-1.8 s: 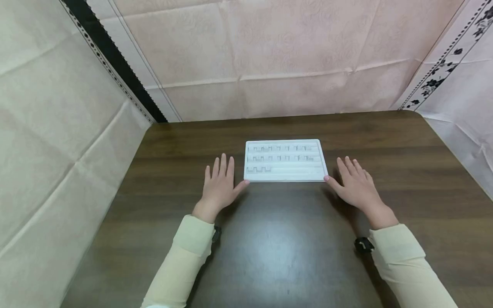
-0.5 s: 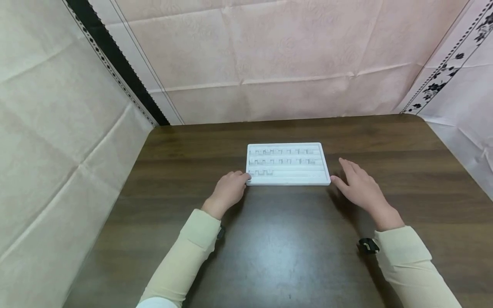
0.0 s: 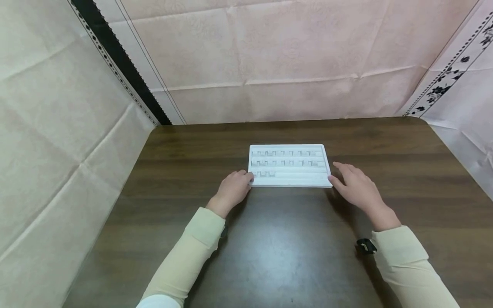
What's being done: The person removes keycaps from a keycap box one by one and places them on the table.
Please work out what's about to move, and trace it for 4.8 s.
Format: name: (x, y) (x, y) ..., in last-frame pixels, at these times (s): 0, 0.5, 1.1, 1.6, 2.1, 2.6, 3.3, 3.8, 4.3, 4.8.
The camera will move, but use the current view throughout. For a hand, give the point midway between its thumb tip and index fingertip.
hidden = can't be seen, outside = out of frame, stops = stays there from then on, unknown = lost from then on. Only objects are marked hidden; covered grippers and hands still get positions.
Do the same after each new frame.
white keycap: (272, 174) (272, 174) (272, 174) (272, 174) (271, 173) (270, 174) (276, 172) (285, 172) (292, 172) (304, 170)
right hand: (331, 171) (309, 166) (287, 168) (275, 170) (268, 171) (268, 171) (274, 171) (283, 171) (291, 171) (302, 170)

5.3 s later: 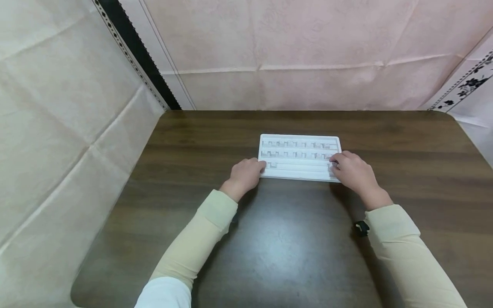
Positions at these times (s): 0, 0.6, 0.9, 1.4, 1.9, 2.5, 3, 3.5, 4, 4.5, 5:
white keycap: (334, 164) (354, 168) (357, 171) (358, 171) hidden hidden (358, 173) stops
right hand: (331, 164) (351, 168) (354, 169) (354, 170) (346, 163) (328, 158) (310, 158) (291, 160) (278, 163) (271, 165) (271, 165)

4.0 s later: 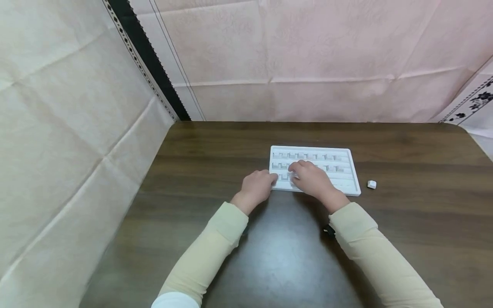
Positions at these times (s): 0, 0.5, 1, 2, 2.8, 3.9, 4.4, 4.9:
white keycap: (284, 177) (286, 178) (286, 177) (310, 175) (330, 178) (360, 182) (375, 187) (383, 191)
right hand: (290, 174) (283, 176) (283, 176) (306, 174) (327, 178) (357, 182) (371, 187) (381, 191)

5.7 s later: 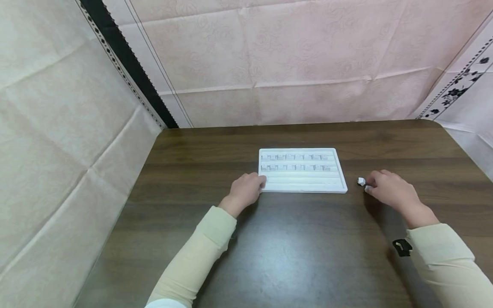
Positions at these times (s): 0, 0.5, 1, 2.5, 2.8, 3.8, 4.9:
white keycap: hidden hidden hidden (270, 177) (267, 178) (278, 175) (304, 174)
right hand: (364, 185) (344, 175) (318, 175) (267, 177) (263, 178) (275, 174) (300, 174)

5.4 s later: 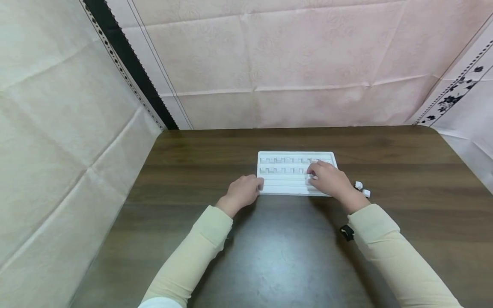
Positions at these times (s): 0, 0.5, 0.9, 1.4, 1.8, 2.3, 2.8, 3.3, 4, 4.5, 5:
white keycap: (310, 177) (320, 178) (330, 177) (344, 179) (348, 182) (349, 183) (349, 184) hidden hidden hidden hidden
right hand: (307, 177) (318, 178) (328, 177) (342, 179) (346, 181) (347, 182) (347, 181) (339, 175) (326, 173) stops

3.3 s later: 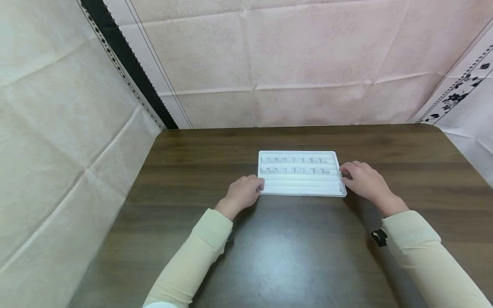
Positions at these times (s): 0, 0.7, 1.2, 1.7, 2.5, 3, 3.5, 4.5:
white keycap: (326, 171) (326, 171) (326, 171) (327, 170) (342, 170) (358, 173) (362, 177) (362, 179)
right hand: (341, 175) (328, 172) (324, 172) (325, 171) (340, 171) (355, 173) (360, 177) (361, 174)

